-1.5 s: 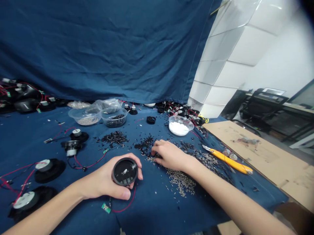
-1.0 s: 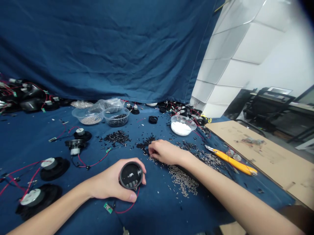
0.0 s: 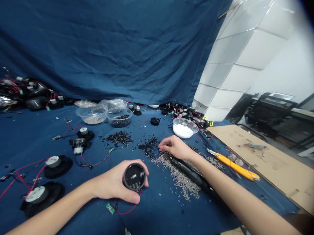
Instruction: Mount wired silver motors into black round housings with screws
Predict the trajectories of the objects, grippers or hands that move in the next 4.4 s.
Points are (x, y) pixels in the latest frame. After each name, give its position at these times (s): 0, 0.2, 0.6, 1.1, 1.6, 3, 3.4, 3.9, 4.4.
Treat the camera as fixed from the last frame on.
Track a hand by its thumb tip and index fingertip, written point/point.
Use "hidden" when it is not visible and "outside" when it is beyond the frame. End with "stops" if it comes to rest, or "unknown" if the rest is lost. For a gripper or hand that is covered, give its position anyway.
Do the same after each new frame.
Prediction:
right hand: (161, 148)/(159, 150) (159, 144)/(159, 152) (158, 139)/(160, 153) (158, 142)/(161, 154) (157, 143)/(161, 154) (163, 149)/(161, 150) (163, 153)/(162, 155) (162, 150)/(159, 152) (162, 146)/(158, 145)

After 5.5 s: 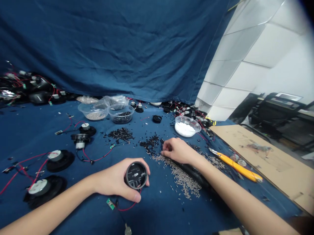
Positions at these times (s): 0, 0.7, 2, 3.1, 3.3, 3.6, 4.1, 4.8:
right hand: (164, 153)/(166, 154) (164, 146)/(166, 151) (162, 150)/(162, 151) (158, 150)/(157, 152) (158, 143)/(159, 147) (162, 145)/(160, 145) (165, 149)/(162, 149) (165, 149)/(162, 149)

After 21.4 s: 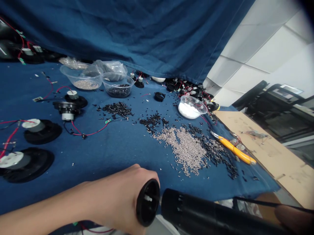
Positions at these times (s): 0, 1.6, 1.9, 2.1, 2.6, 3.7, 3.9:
black round housing with wired silver motor: hidden (145, 208) (145, 208) (138, 200) (145, 191) (153, 152) (153, 153)

